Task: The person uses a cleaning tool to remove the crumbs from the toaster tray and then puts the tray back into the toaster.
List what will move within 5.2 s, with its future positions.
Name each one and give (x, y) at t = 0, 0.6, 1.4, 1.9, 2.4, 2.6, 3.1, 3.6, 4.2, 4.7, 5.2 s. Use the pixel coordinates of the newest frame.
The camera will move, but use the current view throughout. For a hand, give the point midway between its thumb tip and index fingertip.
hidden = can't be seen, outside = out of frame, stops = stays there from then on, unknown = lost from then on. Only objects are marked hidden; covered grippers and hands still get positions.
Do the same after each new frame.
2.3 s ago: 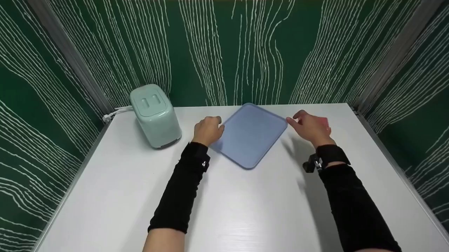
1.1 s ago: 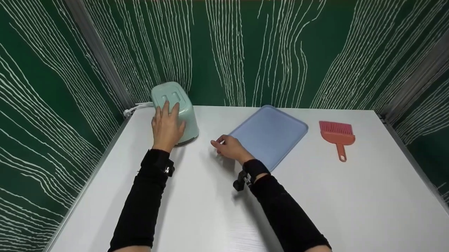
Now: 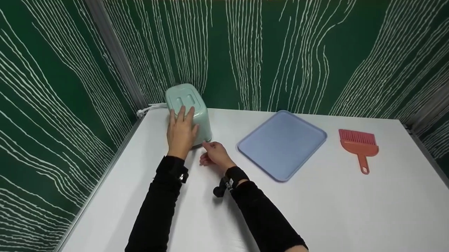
right hand: (213, 143) (208, 142) (208, 143) (209, 143) (209, 144) (208, 143) (209, 146) (212, 148) (212, 148) (211, 152) (212, 154)

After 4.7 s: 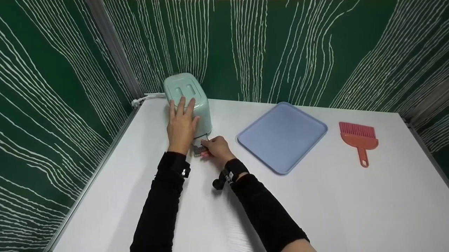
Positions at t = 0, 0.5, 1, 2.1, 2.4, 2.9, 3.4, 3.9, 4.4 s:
gray metal crumb tray: (199, 146) (201, 146) (203, 147) (205, 150) (206, 151) (206, 153) (208, 154) stops
right hand: (211, 144) (212, 146) (214, 149) (219, 155) (220, 157) (222, 160) (225, 162) (227, 164) (229, 165)

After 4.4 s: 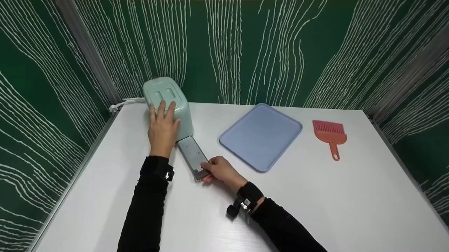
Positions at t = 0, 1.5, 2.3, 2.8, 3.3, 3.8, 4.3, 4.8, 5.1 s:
gray metal crumb tray: (193, 157) (209, 154) (226, 142) (239, 134) (246, 132) stops
left hand: (186, 110) (187, 111) (214, 116) (230, 125) (250, 137) (259, 140) (259, 140) (258, 143) (257, 144)
right hand: (211, 166) (226, 164) (242, 155) (254, 147) (261, 145) stops

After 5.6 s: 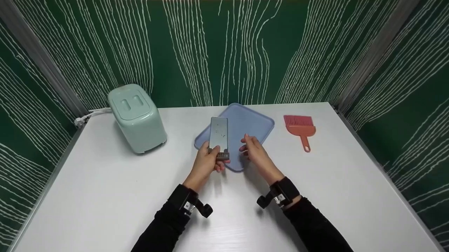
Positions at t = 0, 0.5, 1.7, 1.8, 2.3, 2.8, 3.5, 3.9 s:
orange hand brush with pink bristles: (301, 129) (301, 129) (298, 129) (298, 130) (295, 132) (291, 130) (287, 123) (275, 119)
right hand: (253, 138) (284, 133) (312, 141) (312, 141) (307, 144) (308, 141) (303, 135) (292, 130)

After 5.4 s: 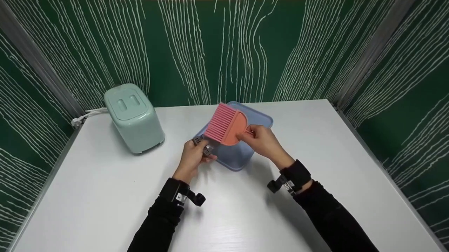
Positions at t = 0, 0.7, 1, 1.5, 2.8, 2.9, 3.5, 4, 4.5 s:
gray metal crumb tray: (208, 143) (205, 134) (206, 132) (209, 131) (217, 131) stops
orange hand brush with pink bristles: (229, 126) (228, 125) (229, 125) (232, 124) (239, 125) (240, 125) (244, 125) (246, 125) (249, 125)
left hand: (218, 140) (221, 128) (223, 127) (223, 128) (224, 134) stops
right hand: (251, 136) (247, 133) (248, 133) (251, 133) (258, 133) (258, 133) (262, 132) (266, 132) (269, 132)

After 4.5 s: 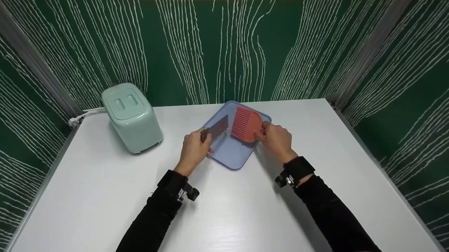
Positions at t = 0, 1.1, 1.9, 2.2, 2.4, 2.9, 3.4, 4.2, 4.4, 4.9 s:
orange hand brush with pink bristles: (248, 125) (235, 151) (233, 152) (235, 150) (236, 148) (240, 144) (244, 143) (256, 119) (257, 116) (255, 120)
right hand: (267, 132) (256, 155) (253, 155) (255, 154) (256, 152) (260, 149) (263, 149) (274, 131) (274, 129) (272, 131)

